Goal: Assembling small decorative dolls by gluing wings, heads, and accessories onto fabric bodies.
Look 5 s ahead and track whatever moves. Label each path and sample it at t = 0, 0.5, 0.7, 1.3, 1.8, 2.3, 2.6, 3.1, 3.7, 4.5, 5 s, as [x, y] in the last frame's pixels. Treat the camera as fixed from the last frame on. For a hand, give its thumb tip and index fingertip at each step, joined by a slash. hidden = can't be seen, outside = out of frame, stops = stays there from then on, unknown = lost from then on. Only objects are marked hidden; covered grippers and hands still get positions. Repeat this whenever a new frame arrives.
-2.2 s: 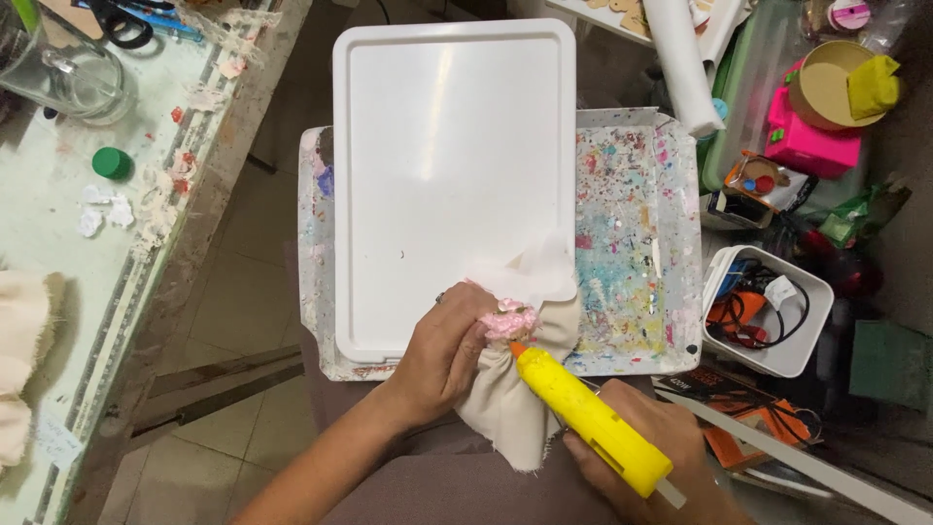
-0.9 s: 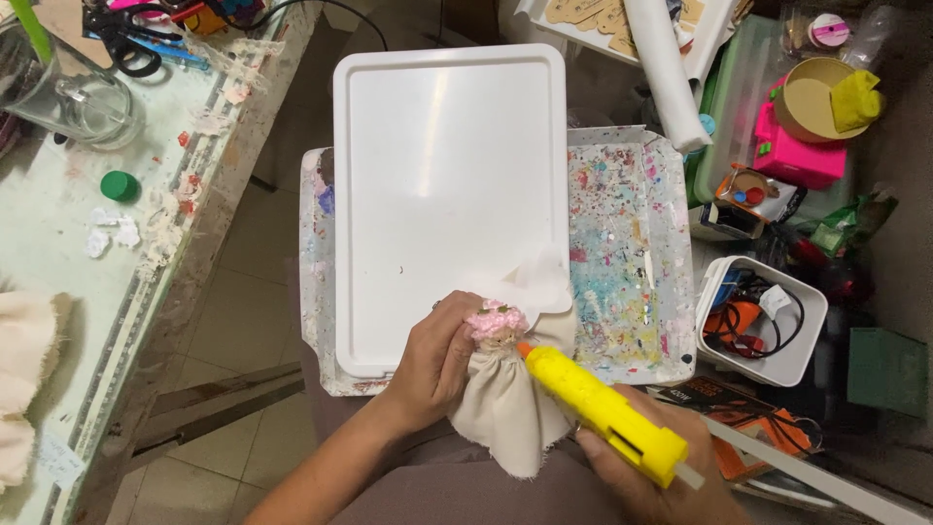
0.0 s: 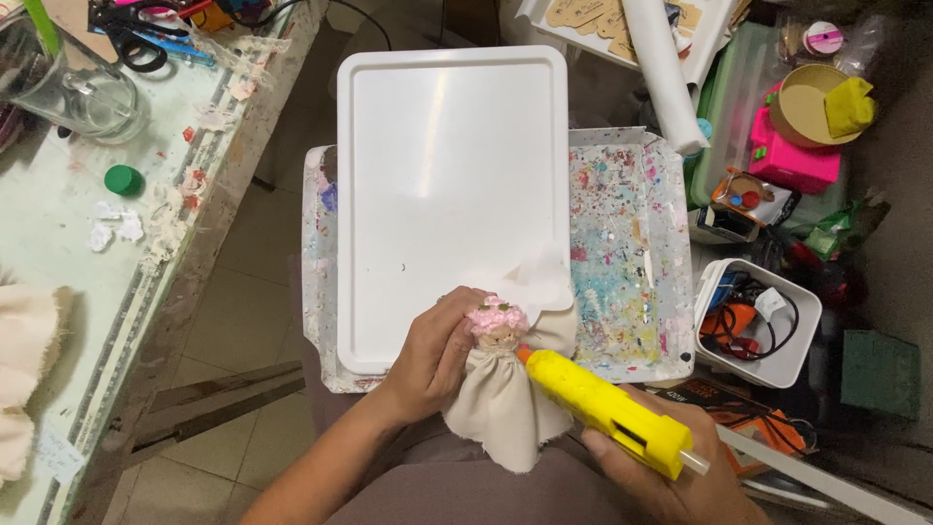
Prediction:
yellow hot glue gun: [605, 410] [594, 414] [616, 408] [609, 409] [606, 407] [608, 406] [596, 412] [608, 420] [602, 301] [611, 326] [611, 326]
pink-haired doll in cream dress: [500, 376] [492, 377] [491, 383] [490, 388] [493, 395] [494, 395] [492, 395] [486, 386] [349, 381] [434, 378] [440, 385]
white scalloped wing cutout: [531, 286] [531, 286] [531, 286] [531, 286] [531, 286] [531, 286] [531, 286] [531, 286] [531, 286] [516, 301] [502, 327]
left hand: [470, 328]/[499, 307] [466, 325]/[498, 308] [460, 330]/[493, 307] [457, 329]/[490, 305] [460, 333]/[500, 311] [465, 334]/[501, 312] [465, 332]/[498, 313] [448, 324]/[484, 304] [282, 338]/[307, 313] [391, 331]/[422, 322] [408, 332]/[430, 349]
right hand: [588, 439]/[591, 411] [578, 447]/[584, 438] [611, 445]/[632, 397] [607, 446]/[631, 396] [591, 440]/[587, 419] [590, 436]/[592, 424] [579, 445]/[577, 426] [600, 452]/[607, 414] [615, 336]/[632, 300] [555, 299]/[572, 292] [529, 336]/[535, 304]

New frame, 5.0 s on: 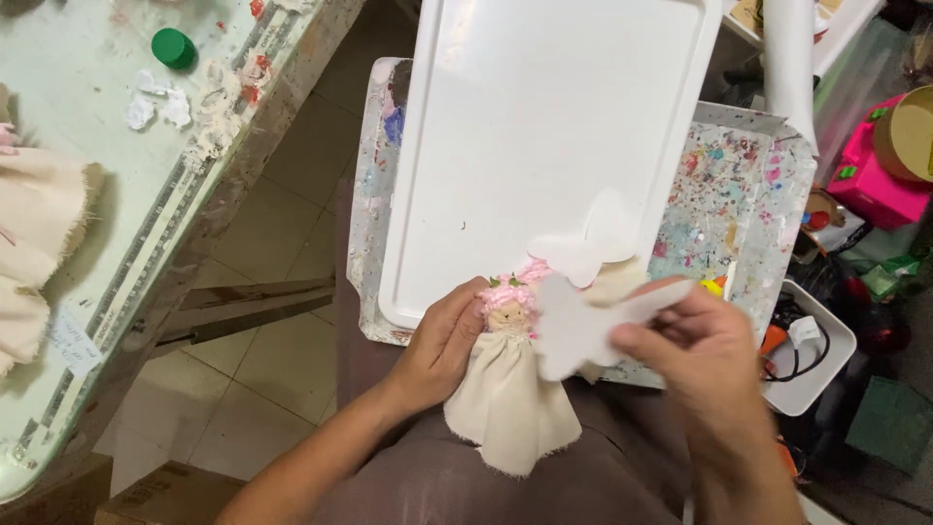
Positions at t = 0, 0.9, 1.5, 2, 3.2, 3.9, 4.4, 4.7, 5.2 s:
pink-haired doll in cream dress: [509, 369] [518, 374] [515, 375] [515, 377] [537, 301] [585, 308] stops
white scalloped wing cutout: [595, 322] [522, 322] [521, 321] [524, 322] [472, 261] [504, 299] [505, 305] [506, 299] [507, 307]
left hand: [484, 303]/[501, 326] [484, 311]/[502, 324] [483, 313]/[501, 331] [473, 327]/[493, 338] [483, 276]/[478, 249] [510, 309]/[496, 284] [520, 306]/[507, 283] stops
right hand: [614, 335]/[626, 301] [540, 336]/[580, 308] [543, 332]/[595, 325] [537, 328]/[590, 314] [568, 350]/[573, 290] [556, 339]/[574, 284] [552, 333]/[567, 290] [594, 339]/[612, 263] [571, 336]/[563, 297]

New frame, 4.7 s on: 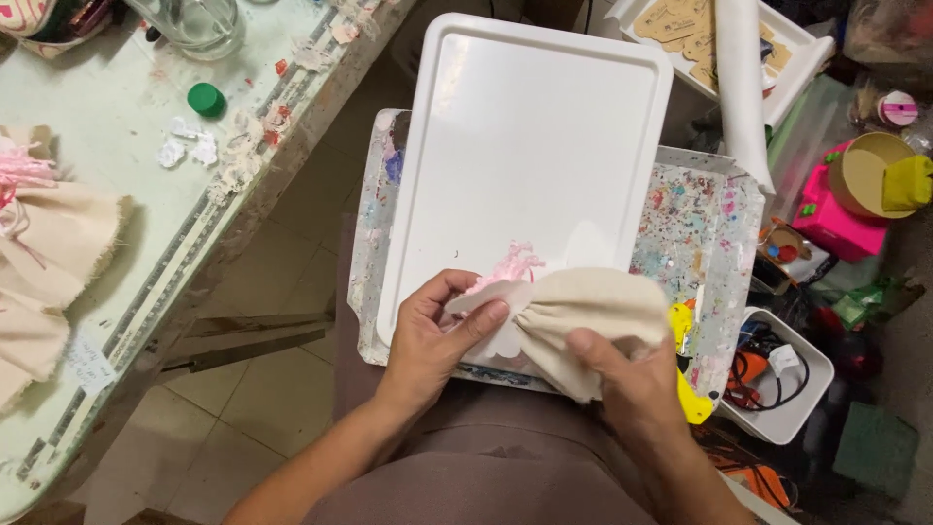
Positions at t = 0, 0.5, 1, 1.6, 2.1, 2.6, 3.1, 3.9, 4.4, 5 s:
pink-haired doll in cream dress: [566, 315] [564, 315] [572, 317] [571, 317] [574, 316] [569, 321] [570, 315] [570, 325] [555, 325] [540, 366]
white scalloped wing cutout: [493, 311] [493, 317] [504, 326] [508, 331] [505, 325] [505, 337] [498, 349] [502, 339] [492, 323] [571, 296]
left hand: [500, 315]/[488, 297] [504, 319]/[491, 301] [510, 327]/[501, 315] [517, 331]/[504, 319] [517, 345]/[507, 312] [519, 339]/[507, 309] [528, 347]/[517, 312] [510, 324]/[502, 344] [481, 304]/[458, 329] [482, 327]/[470, 287]
right hand: [569, 344]/[585, 281] [552, 347]/[545, 314] [539, 342]/[544, 310] [540, 344]/[556, 311] [541, 349]/[555, 314] [536, 359]/[532, 330] [536, 348]/[546, 310] [532, 348]/[556, 310] [595, 343]/[663, 280] [554, 363]/[570, 329]

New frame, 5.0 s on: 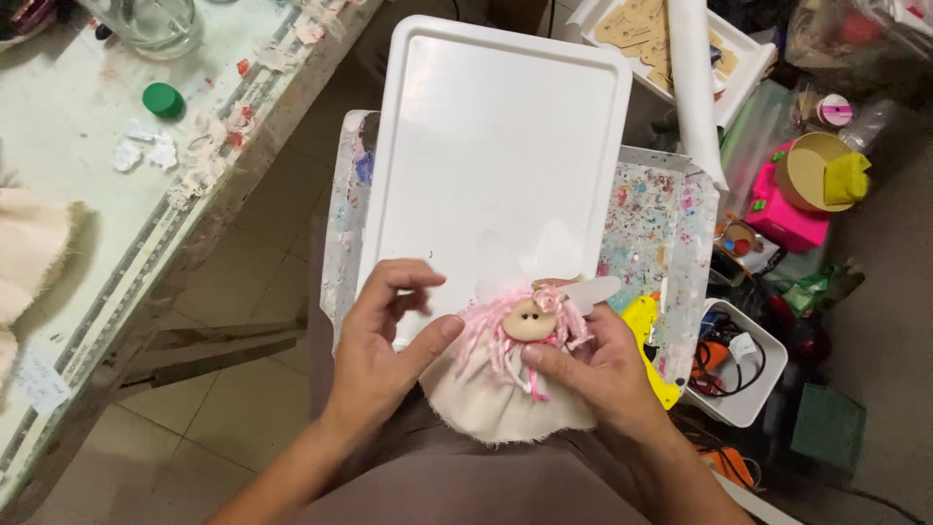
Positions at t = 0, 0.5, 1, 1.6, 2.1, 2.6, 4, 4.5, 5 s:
pink-haired doll in cream dress: [515, 360] [499, 354] [493, 348] [500, 345] [500, 340] [504, 344] [503, 354] [492, 366] [457, 345]
white scalloped wing cutout: [542, 290] [506, 284] [501, 276] [500, 278] [499, 281] [499, 284] [497, 294] [494, 289] [451, 274]
left hand: [457, 322]/[443, 283] [479, 319]/[476, 288] [477, 312]/[472, 283] [492, 325]/[484, 296] [466, 302]/[494, 294] [466, 300]/[487, 293] [501, 348]/[483, 289] [481, 337]/[485, 314] [436, 317]/[448, 288]
right hand: [528, 356]/[543, 323] [549, 330]/[576, 265] [527, 313]/[528, 301] [508, 333]/[534, 284] [497, 326]/[524, 287] [514, 309]/[532, 303] [537, 315]/[546, 284] [777, 258]/[808, 252] [840, 291]/[839, 295]

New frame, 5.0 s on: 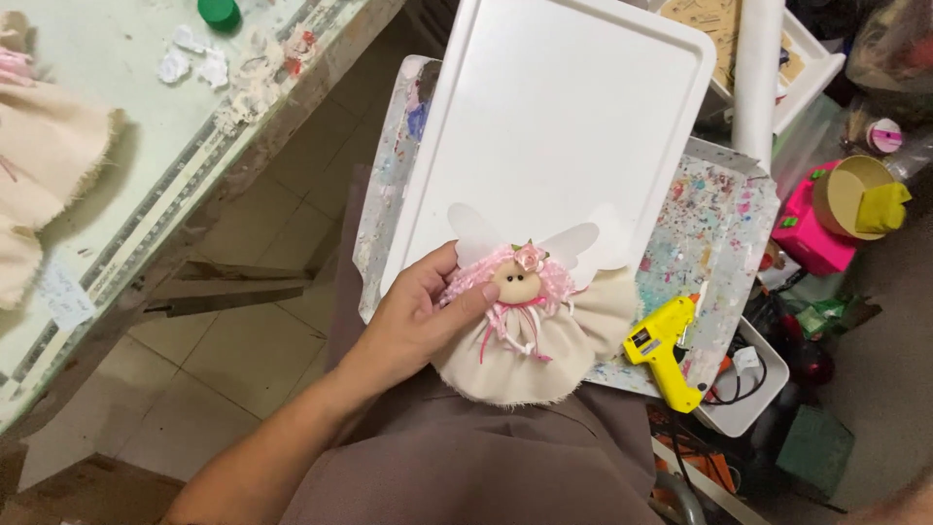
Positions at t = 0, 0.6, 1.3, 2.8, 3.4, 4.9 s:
pink-haired doll in cream dress: [516, 321] [527, 329] [510, 309] [432, 303] [435, 310] [452, 322]
white scalloped wing cutout: [520, 245] [537, 258] [531, 247] [422, 225] [434, 226] [444, 233]
left hand: [501, 289]/[512, 260] [510, 308]/[511, 274] [470, 289]/[465, 261] [416, 272]/[391, 229] [426, 279]/[410, 233] [431, 289]/[417, 238]
right hand: [894, 321]/[888, 325] [543, 326]/[554, 311] [527, 302]/[537, 270] [491, 292]/[498, 277] [491, 290]/[496, 262] [543, 299]/[538, 290]

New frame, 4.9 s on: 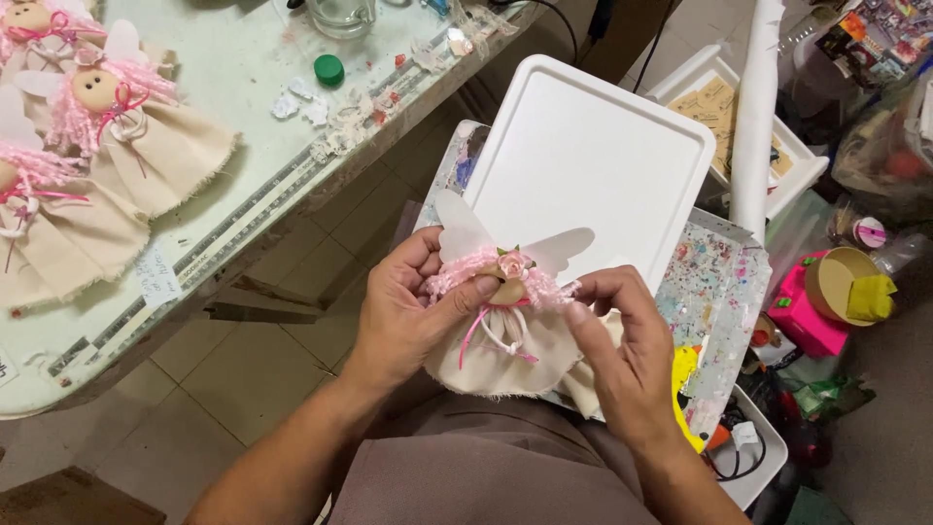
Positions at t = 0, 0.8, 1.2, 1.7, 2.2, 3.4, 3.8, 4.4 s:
pink-haired doll in cream dress: [503, 318] [492, 325] [493, 325] [487, 316] [514, 314] [444, 320] outside outside
white scalloped wing cutout: [507, 244] [496, 248] [500, 251] [490, 246] [541, 238] [427, 237] outside outside
left hand: [493, 286]/[483, 247] [482, 293]/[475, 253] [489, 299]/[474, 262] [482, 296]/[467, 263] [430, 266]/[439, 233] [381, 359]/[377, 297] outside outside
right hand: [580, 305]/[573, 302] [560, 310]/[562, 285] [531, 320]/[537, 311] [576, 323]/[582, 279] [550, 291]/[555, 258] [495, 305]/[501, 259] unknown

